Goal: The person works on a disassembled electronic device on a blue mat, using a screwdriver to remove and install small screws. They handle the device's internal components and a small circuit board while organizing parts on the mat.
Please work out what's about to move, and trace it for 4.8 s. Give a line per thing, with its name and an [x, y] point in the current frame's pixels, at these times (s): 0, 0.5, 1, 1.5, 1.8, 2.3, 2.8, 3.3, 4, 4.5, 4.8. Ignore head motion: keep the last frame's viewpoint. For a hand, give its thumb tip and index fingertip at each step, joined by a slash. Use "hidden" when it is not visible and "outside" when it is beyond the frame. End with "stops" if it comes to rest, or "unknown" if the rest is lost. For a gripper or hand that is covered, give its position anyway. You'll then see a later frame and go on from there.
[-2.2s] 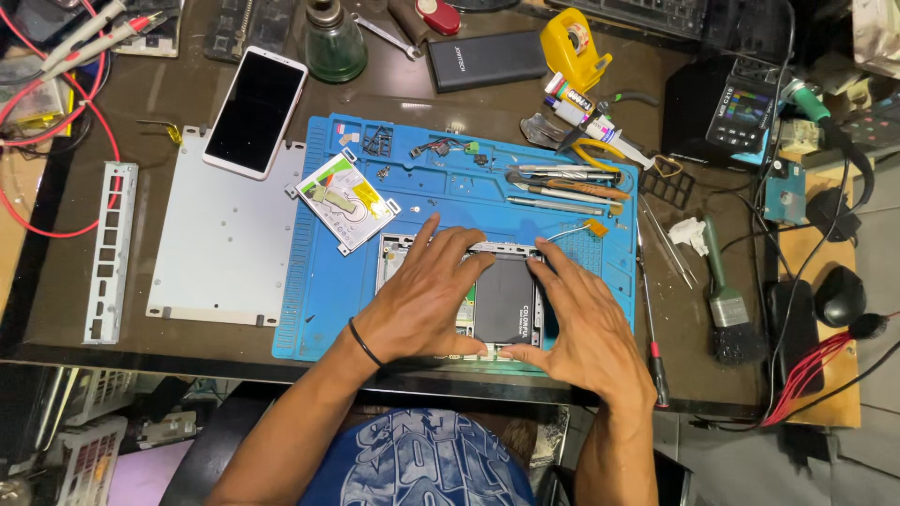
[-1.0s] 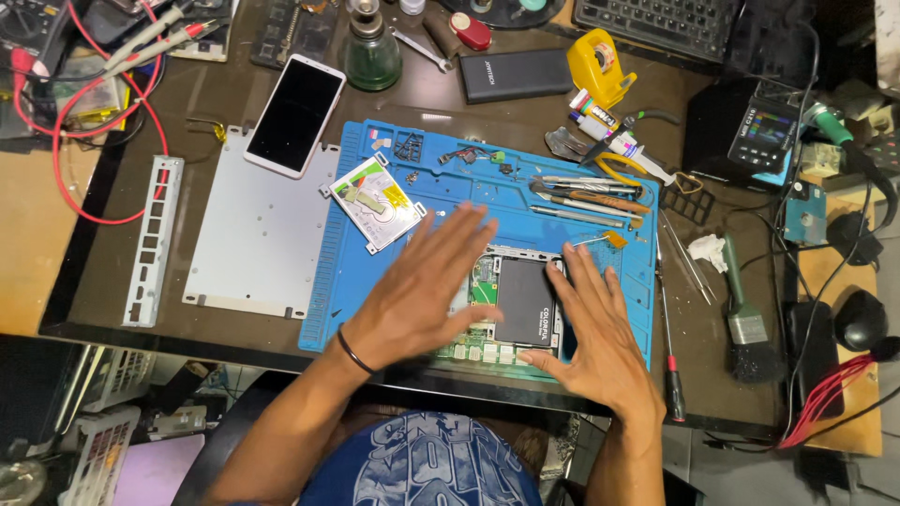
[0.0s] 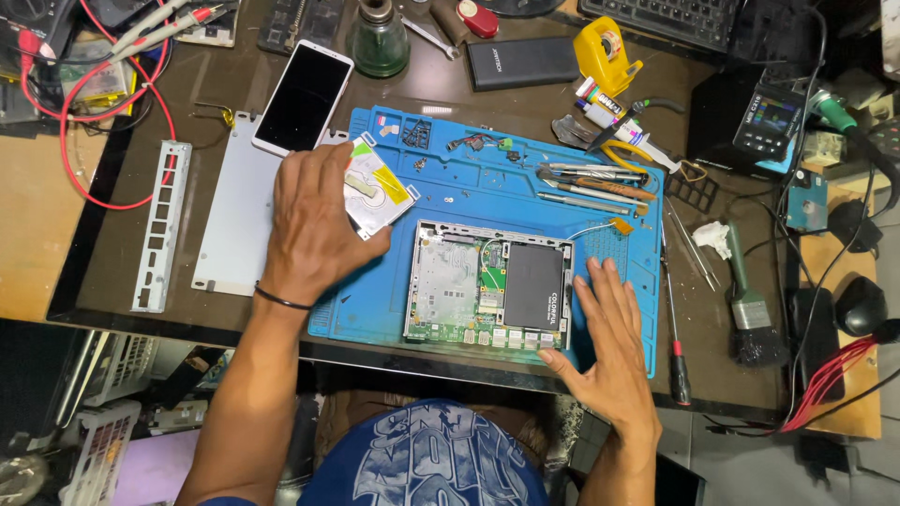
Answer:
hard drive with white, green and yellow label: [371, 188] [471, 289] [461, 277] [457, 280] [455, 282] stops
left hand: [388, 225]/[351, 146] [462, 337]/[478, 255] [446, 326]/[471, 243] [443, 329]/[464, 244] [441, 326]/[465, 234] [435, 329]/[450, 281] [441, 320]/[444, 287] [440, 318]/[442, 291] [438, 326]/[446, 257] stops
right hand: [542, 352]/[576, 277] [488, 340]/[506, 281] [477, 321]/[482, 300] [483, 327]/[477, 324] [483, 325]/[479, 324] [481, 329]/[476, 330] [483, 326]/[478, 327] [472, 325]/[469, 315] [484, 333]/[474, 322] [487, 344]/[472, 323] [485, 330]/[478, 323]

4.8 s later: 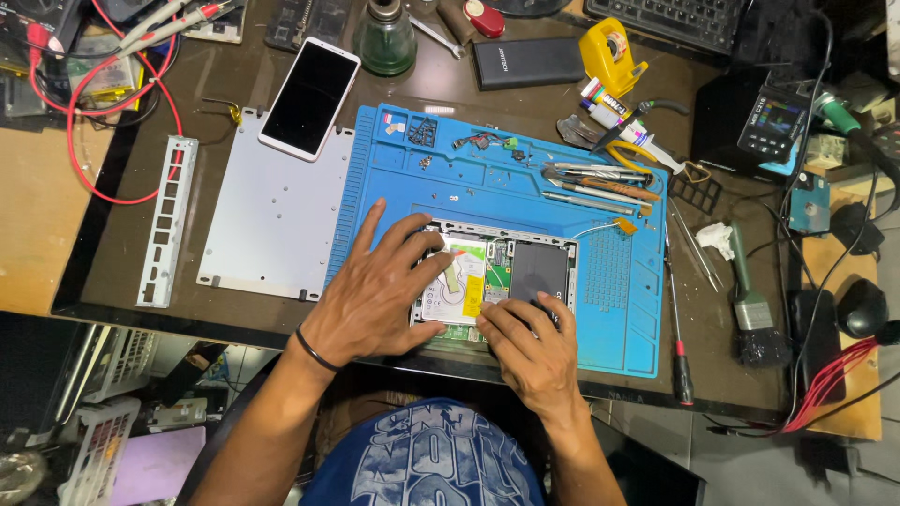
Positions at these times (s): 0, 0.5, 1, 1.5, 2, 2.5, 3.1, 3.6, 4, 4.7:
left hand: [442, 329]/[452, 257] [439, 329]/[449, 263] [436, 330]/[448, 262] [439, 327]/[446, 266] [439, 328]/[445, 253] [440, 336]/[447, 260] [441, 331]/[439, 271] [436, 327]/[440, 269] [442, 324]/[451, 219] [445, 321]/[455, 210]
right hand: [489, 329]/[481, 322] [488, 331]/[481, 322] [480, 330]/[492, 315] [471, 323]/[480, 300] [462, 323]/[466, 286] [463, 329]/[462, 291] [465, 326]/[464, 291] [462, 321]/[463, 286] [464, 321]/[484, 261] [460, 319]/[491, 246]

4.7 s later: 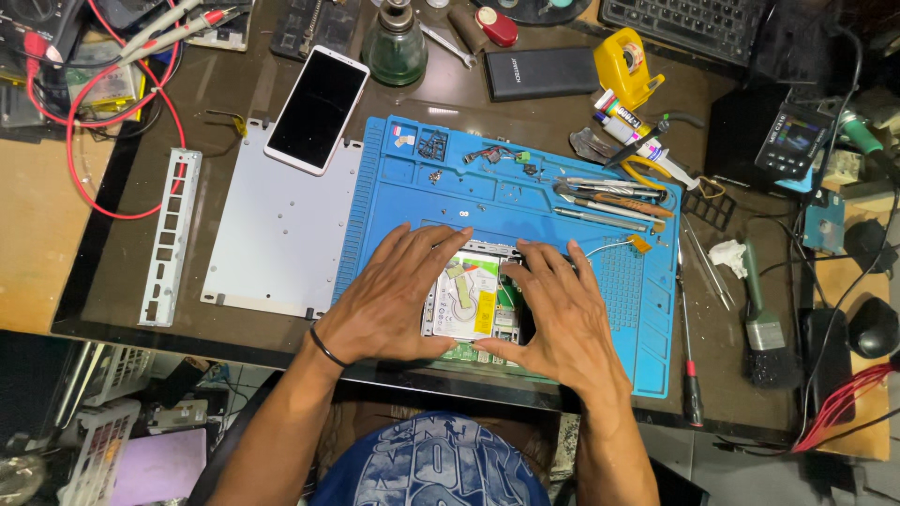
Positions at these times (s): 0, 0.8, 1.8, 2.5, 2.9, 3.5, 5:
long screwdriver with red and black handle: [689, 351] [689, 351] [689, 351] [689, 351] [698, 340] [647, 314] [676, 192]
left hand: [454, 344]/[467, 232] [457, 348]/[463, 228] [661, 370]/[685, 328] [429, 143]/[405, 159] [405, 167]/[402, 174] [460, 213]/[469, 187] [448, 184]/[435, 176]
right hand: [471, 344]/[504, 270] [481, 344]/[511, 258] [633, 318]/[638, 305] [739, 350]/[743, 342] [697, 363]/[703, 368] [670, 339]/[672, 339] [675, 177]/[681, 177]

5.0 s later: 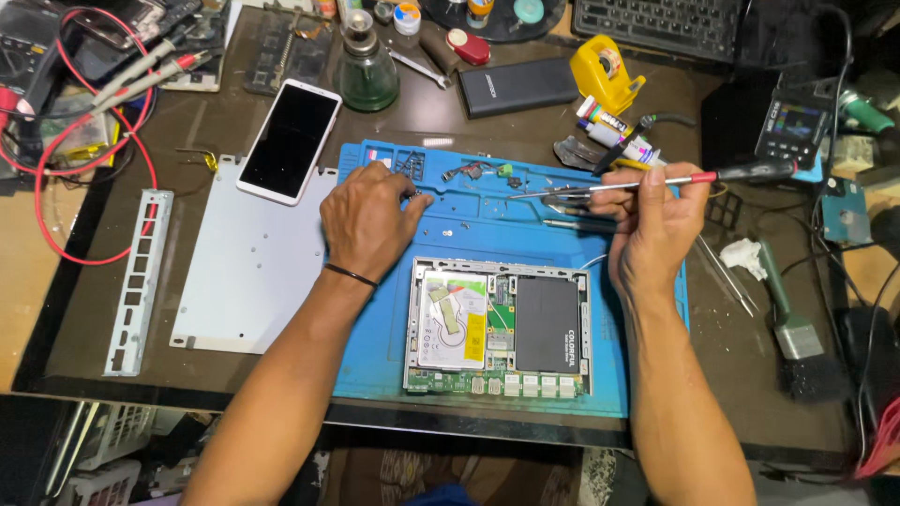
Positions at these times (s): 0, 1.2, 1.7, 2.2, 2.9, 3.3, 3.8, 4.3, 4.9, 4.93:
long screwdriver with red and black handle: [661, 183] [666, 194] [643, 195] [636, 198] [660, 193] [641, 221] [641, 232] [638, 243] [643, 226] [643, 227]
small screw: hidden hidden [437, 194] [407, 169] [449, 171] [461, 209] [464, 205] [463, 211] [472, 218] [472, 219]
left hand: [423, 203]/[408, 196] [402, 198]/[402, 193] [423, 185]/[422, 174] [398, 169]/[397, 165] [435, 185]/[446, 180] [446, 194]/[457, 188] [451, 199]/[462, 196] [449, 199]/[461, 201] [460, 210]/[468, 212] [460, 210]/[468, 212]
right hand: [662, 171]/[670, 171] [651, 178]/[665, 176] [643, 179]/[652, 176] [638, 182]/[648, 177] [639, 184]/[665, 175] [632, 213]/[657, 206] [623, 220]/[652, 214] [619, 231]/[654, 213] [625, 215]/[654, 204] [617, 217]/[649, 204]

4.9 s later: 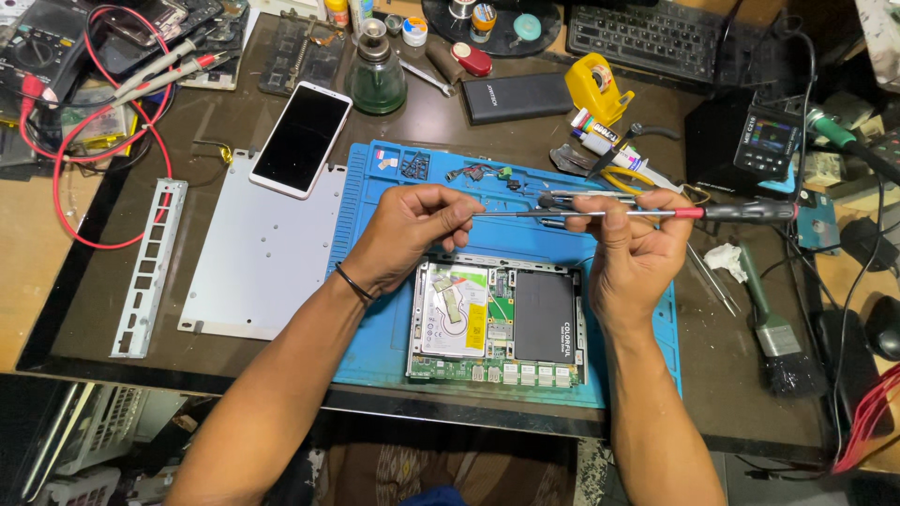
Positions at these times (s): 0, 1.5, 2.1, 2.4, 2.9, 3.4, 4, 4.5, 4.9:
long screwdriver with red and black handle: [640, 212] [596, 228] [574, 210] [580, 228] [568, 226] [563, 232] [677, 215] [650, 231] [645, 234]
small screw: [480, 214] [497, 262] hidden hidden hidden hidden hidden hidden hidden
left hand: [469, 204]/[475, 207] [505, 270]/[515, 258] [523, 267]/[521, 261] [528, 278]/[527, 246] [528, 274]/[517, 267] [520, 277]/[524, 260] [454, 227]/[477, 176] [453, 196]/[483, 173] [462, 199]/[492, 178]
right hand: [614, 213]/[643, 202] [522, 258]/[530, 254] [523, 247]/[527, 235] [531, 246]/[548, 248] [529, 247]/[538, 233] [535, 246]/[539, 257] [641, 215]/[663, 212] [604, 226]/[639, 227] [596, 229]/[631, 229]

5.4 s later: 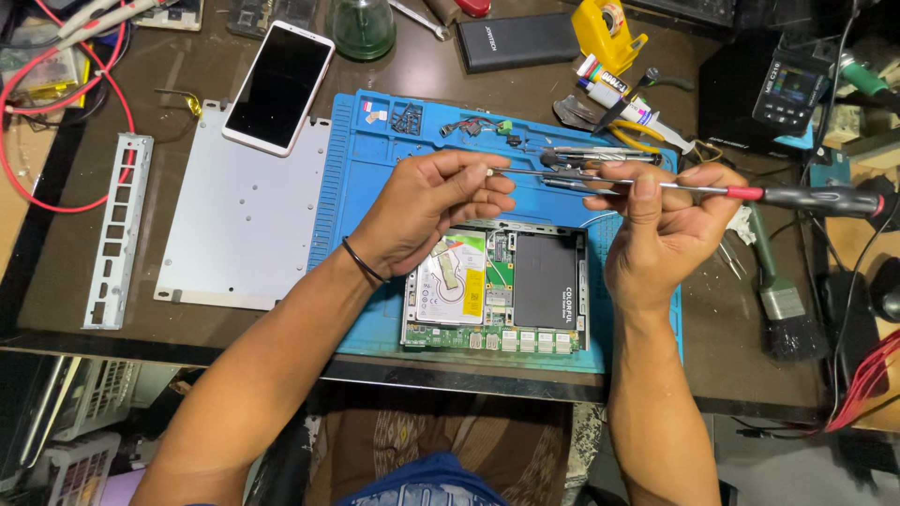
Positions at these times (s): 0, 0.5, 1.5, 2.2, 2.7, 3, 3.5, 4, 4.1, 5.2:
long screwdriver with red and black handle: [696, 190] [697, 203] [719, 223] [740, 204] [694, 195] [637, 187] [635, 160] [638, 168] [630, 172] [650, 168]
small screw: [491, 170] [494, 173] [498, 197] [522, 226] [513, 247] [510, 250] stops
left hand: [484, 172]/[505, 165] [485, 173]/[502, 172] [495, 198]/[501, 192] [470, 158]/[483, 158] [439, 152]/[449, 116] [462, 148]/[478, 149] [456, 165]/[474, 151] [466, 170]/[488, 160] [468, 177]/[490, 162] [493, 202]/[512, 194]
right hand: [651, 177]/[686, 184] [647, 191]/[688, 195] [656, 214]/[703, 210] [671, 203]/[712, 196] [622, 210]/[654, 204] [558, 221]/[567, 215] [557, 203]/[580, 234] [569, 203]/[566, 204] [543, 204]/[566, 201] [587, 206]/[606, 202]

